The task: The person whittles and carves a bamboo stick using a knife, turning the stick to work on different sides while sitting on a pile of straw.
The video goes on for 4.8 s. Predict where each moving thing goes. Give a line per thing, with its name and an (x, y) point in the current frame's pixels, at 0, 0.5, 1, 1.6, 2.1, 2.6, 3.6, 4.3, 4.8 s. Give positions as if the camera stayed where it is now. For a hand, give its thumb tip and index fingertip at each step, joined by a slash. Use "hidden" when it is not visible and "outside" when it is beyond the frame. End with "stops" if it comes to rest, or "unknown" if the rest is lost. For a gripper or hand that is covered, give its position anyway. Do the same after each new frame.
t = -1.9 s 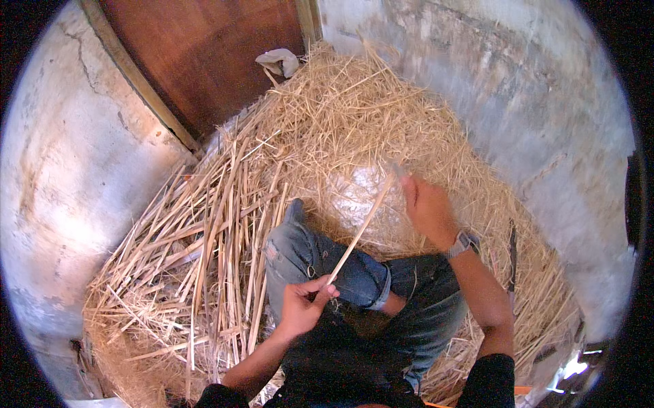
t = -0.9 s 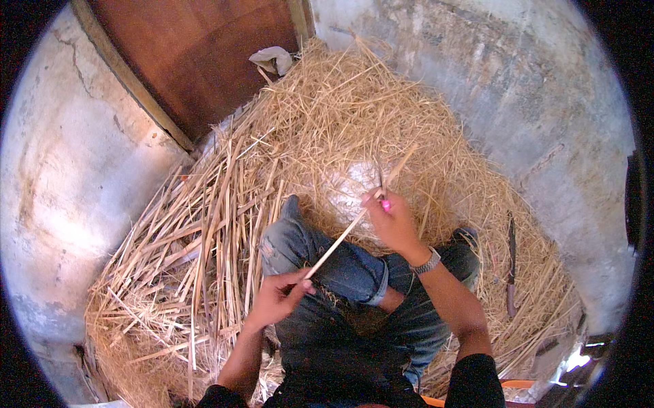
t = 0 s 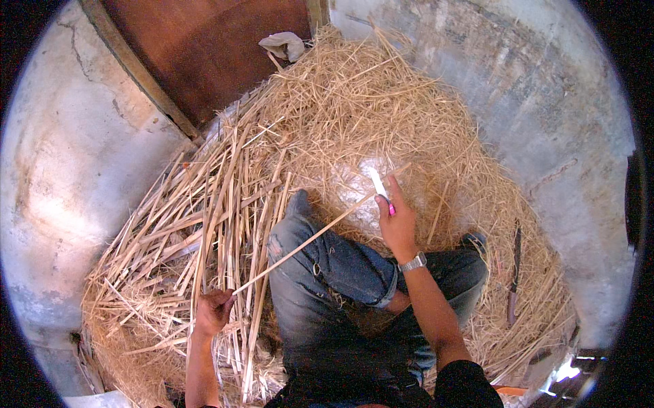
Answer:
long thin bamboo stick: (317, 236) (303, 244) (287, 257) (289, 259) (305, 244) (313, 234) (325, 222) (328, 224) (336, 216)
small knife with pink handle: (383, 194) (343, 209) (323, 226) (313, 238) (309, 257) (366, 180) (363, 176) (357, 195) (313, 224)
left hand: (232, 297)/(231, 293) (237, 295)/(235, 293) (268, 284)/(264, 280) (289, 269)/(285, 274) (247, 312)/(239, 298) (254, 301)/(255, 295) (254, 299)/(254, 299) (257, 291)/(254, 290) (284, 271)/(281, 276)
right hand: (384, 197)/(387, 185) (349, 222)/(346, 200) (328, 231)/(323, 215) (323, 250)/(315, 234) (318, 266)/(304, 253) (373, 190)/(370, 174) (367, 187)/(363, 170) (362, 204)/(359, 189) (322, 236)/(313, 220)

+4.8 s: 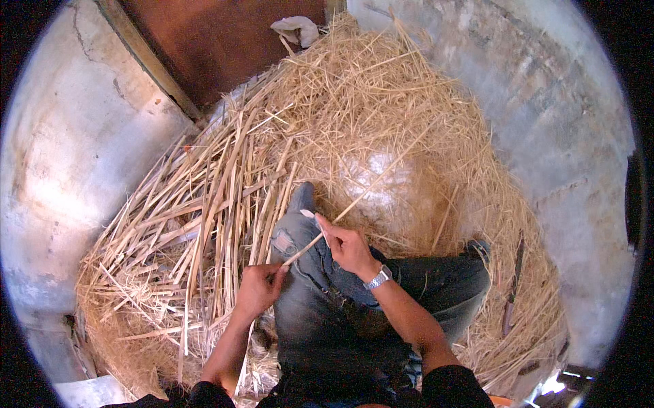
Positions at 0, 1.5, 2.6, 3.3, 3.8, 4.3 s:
small knife with pink handle: (318, 221) (346, 207) (360, 200) (357, 203) (313, 243) (354, 212)
right hand: (326, 235)/(319, 217) (350, 216)/(347, 201) (352, 210)/(359, 205) (359, 209)/(357, 191) (322, 252)/(316, 237) (338, 222)/(349, 220)

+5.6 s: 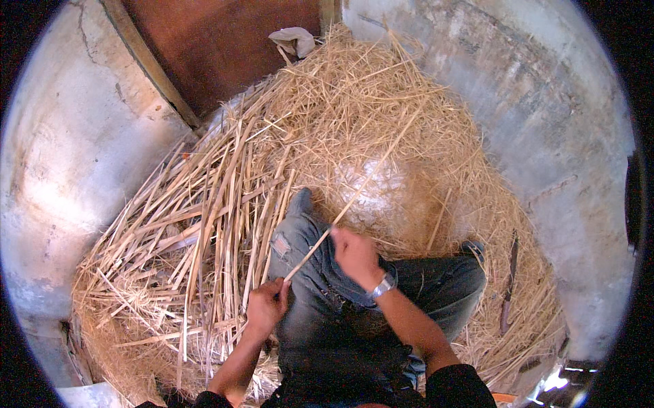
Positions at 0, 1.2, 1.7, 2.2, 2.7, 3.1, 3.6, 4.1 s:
small knife with pink handle: (337, 235) (373, 191) (367, 187) (377, 187) (359, 208) (368, 202) (333, 242) (327, 233)
left hand: (288, 285)/(283, 288) (291, 285)/(288, 288) (294, 283)/(289, 285) (293, 279)/(287, 285) (288, 294)/(285, 292) (288, 307)/(285, 297) (301, 283)/(299, 280) (298, 287)/(298, 284)
right hand: (335, 232)/(342, 241) (368, 203)/(370, 211) (366, 198)/(368, 206) (367, 193)/(369, 202) (344, 216)/(355, 221) (355, 204)/(361, 219) (337, 247)/(344, 249) (333, 236)/(344, 244)

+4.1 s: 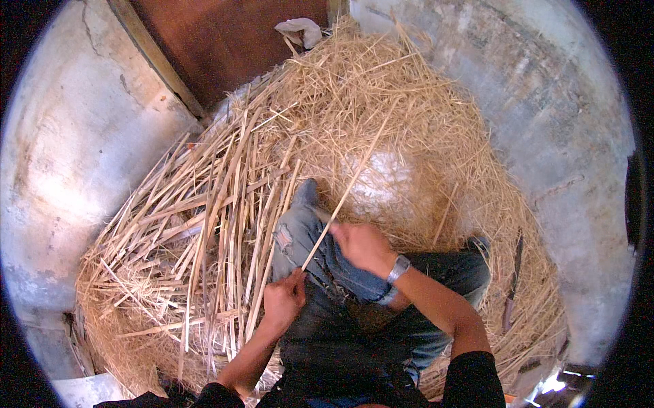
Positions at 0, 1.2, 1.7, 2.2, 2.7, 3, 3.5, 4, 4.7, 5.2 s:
long thin bamboo stick: (345, 195) (345, 209) (358, 205) (344, 193) (341, 191) (333, 190) (356, 198) (391, 215) (393, 228) (402, 225)
small knife with pink handle: (331, 224) (424, 163) (375, 191) (319, 254) (326, 229) (332, 211) (385, 194) (376, 243) (379, 233) (418, 204)
left hand: (301, 278)/(300, 275) (296, 288)/(297, 283) (309, 284)/(308, 273) (309, 266)/(311, 260) (304, 264)/(312, 268) (293, 265)/(302, 271) (303, 275)/(310, 278) (338, 281)/(343, 270) (342, 279)/(343, 273) (341, 277)/(343, 276)
right hand: (336, 227)/(348, 236) (425, 163)/(426, 175) (356, 202)/(356, 210) (318, 254)/(334, 260) (337, 227)/(350, 235) (340, 215)/(350, 218) (371, 192)/(371, 196) (373, 245)/(368, 247) (382, 247)/(378, 228) (412, 221)/(411, 210)

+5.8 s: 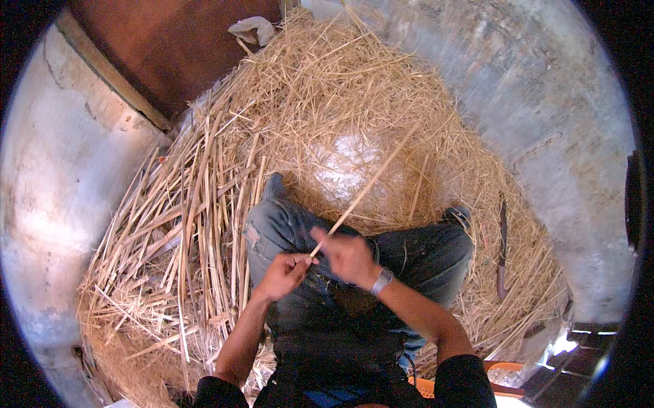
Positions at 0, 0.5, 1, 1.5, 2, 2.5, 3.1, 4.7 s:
long thin bamboo stick: (358, 200) (369, 194) (334, 173) (338, 197) (297, 205) (294, 223) stops
small knife with pink handle: (320, 238) (393, 177) (349, 207) (346, 196) (321, 204) (303, 209) (297, 241) (299, 226)
left hand: (310, 261)/(317, 266) (306, 278)/(314, 277) (305, 241)/(314, 230) (308, 256)/(316, 248) (277, 269)/(281, 259) (267, 286)/(270, 284) (272, 281)/(273, 278) (269, 290)/(270, 284)
right hand: (335, 240)/(325, 226) (368, 185)/(400, 157) (350, 208)/(346, 211) (341, 199)/(357, 200) (324, 206)/(334, 206) (305, 220)/(320, 222) (303, 245)/(319, 238) (307, 227)/(323, 228)

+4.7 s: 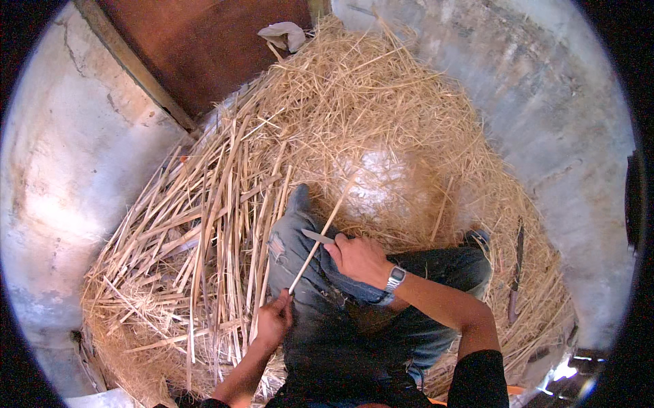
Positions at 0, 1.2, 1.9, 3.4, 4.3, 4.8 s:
long thin bamboo stick: (321, 238) (329, 241) (330, 238) (330, 240) (331, 244) (335, 240)
small knife with pink handle: (325, 240) (354, 221) (382, 176) (374, 199) (383, 192) (343, 272)
left hand: (287, 301)/(289, 295) (292, 304)/(295, 289) (291, 304)/(294, 289) (292, 303)/(295, 290) (291, 303)/(295, 289) (303, 294)/(302, 291)
right hand: (334, 242)/(349, 244) (345, 225)/(350, 222) (381, 183)/(381, 167) (369, 201)/(375, 215) (364, 199)/(368, 207) (329, 274)/(336, 275)

